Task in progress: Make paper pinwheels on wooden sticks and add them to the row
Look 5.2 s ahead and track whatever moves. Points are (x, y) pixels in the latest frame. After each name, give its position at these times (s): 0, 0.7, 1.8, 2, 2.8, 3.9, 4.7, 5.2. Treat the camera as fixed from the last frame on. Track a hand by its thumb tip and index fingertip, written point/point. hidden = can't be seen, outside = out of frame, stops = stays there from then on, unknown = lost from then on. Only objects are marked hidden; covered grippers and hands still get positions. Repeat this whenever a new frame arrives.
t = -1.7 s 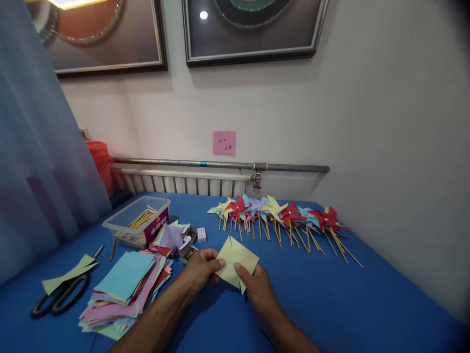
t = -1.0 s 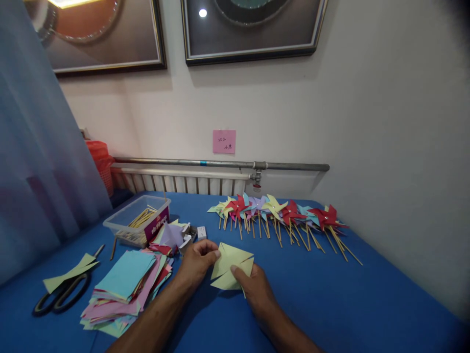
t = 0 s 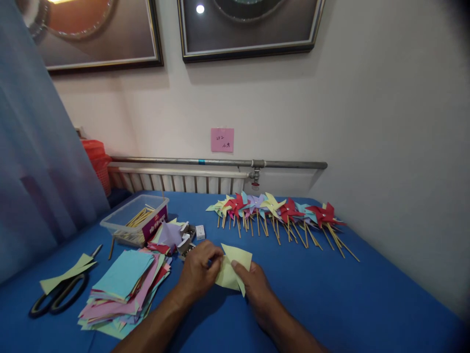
left hand: (217, 256)/(222, 262) (216, 254)/(221, 261) (221, 257)/(219, 265) (218, 252)/(221, 261) (223, 257)/(224, 266) (223, 258)/(226, 263) (230, 261)/(222, 264) (224, 262)/(221, 251)
right hand: (230, 258)/(223, 258) (228, 261)/(224, 261) (227, 261)/(226, 262) (227, 260)/(225, 261) (231, 256)/(227, 265) (228, 259)/(227, 258) (228, 261)/(225, 262) (223, 270)/(219, 271)

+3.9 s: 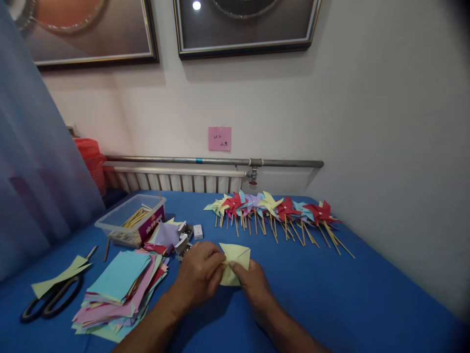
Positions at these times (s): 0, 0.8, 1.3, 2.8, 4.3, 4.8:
pale yellow paper square with diagonal cuts: (231, 264) (227, 265) (223, 271) (221, 260) (229, 260) (230, 261)
left hand: (221, 258)/(224, 263) (227, 261)/(220, 264) (222, 261)/(218, 251) (223, 259)/(219, 250) (227, 262)/(222, 255) (229, 262)/(223, 257)
right hand: (226, 258)/(225, 257) (226, 260)/(223, 262) (221, 270)/(217, 270) (238, 249)/(233, 245) (227, 257)/(223, 257) (227, 257)/(225, 257)

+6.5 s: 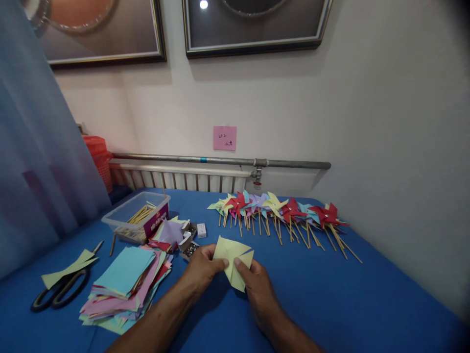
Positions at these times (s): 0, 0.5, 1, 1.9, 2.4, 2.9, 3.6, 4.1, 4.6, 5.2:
left hand: (233, 263)/(232, 256) (234, 264)/(233, 257) (221, 248)/(219, 250) (219, 252)/(221, 258) (223, 257)/(230, 263) (219, 251)/(223, 259) (227, 255)/(222, 261) (221, 253)/(220, 267) (220, 251)/(222, 259) (225, 256)/(228, 263)

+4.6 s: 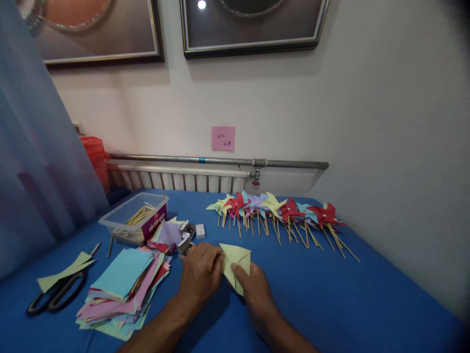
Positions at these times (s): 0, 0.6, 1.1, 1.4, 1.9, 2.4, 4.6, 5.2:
pale yellow paper square with diagonal cuts: (234, 265) (236, 267) (237, 267) (237, 267) (237, 267) (235, 265) (227, 272) (223, 259)
left hand: (218, 252)/(220, 260) (223, 257)/(227, 264) (226, 260)/(230, 267) (226, 261)/(230, 268) (227, 261)/(229, 271) (222, 258)/(228, 264) (217, 276)/(226, 273) (220, 260)/(220, 248)

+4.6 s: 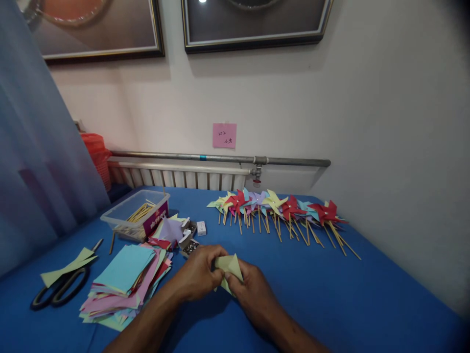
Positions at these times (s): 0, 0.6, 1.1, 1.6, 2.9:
pale yellow paper square with diagonal cuts: (228, 269) (225, 256) (232, 258) (233, 259) (231, 262)
left hand: (218, 272)/(228, 269) (222, 257)/(222, 245) (232, 259)/(227, 249) (232, 262)/(228, 252) (230, 262)/(230, 252)

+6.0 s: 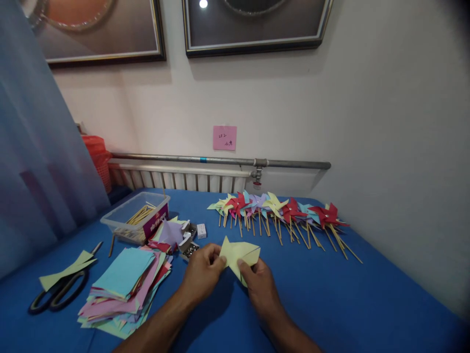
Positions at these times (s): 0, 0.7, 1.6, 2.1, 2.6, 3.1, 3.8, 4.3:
left hand: (225, 256)/(227, 260) (221, 252)/(222, 257) (226, 260)/(230, 267) (227, 260)/(228, 270) (227, 263)/(231, 270) (227, 263)/(230, 270) (225, 264)/(231, 270) (231, 252)/(223, 267)
right hand: (235, 255)/(232, 250) (233, 260)/(229, 257) (231, 262)/(229, 261) (232, 262)/(229, 264) (232, 263)/(229, 264) (229, 262)/(228, 264) (231, 259)/(230, 263) (233, 258)/(229, 256)

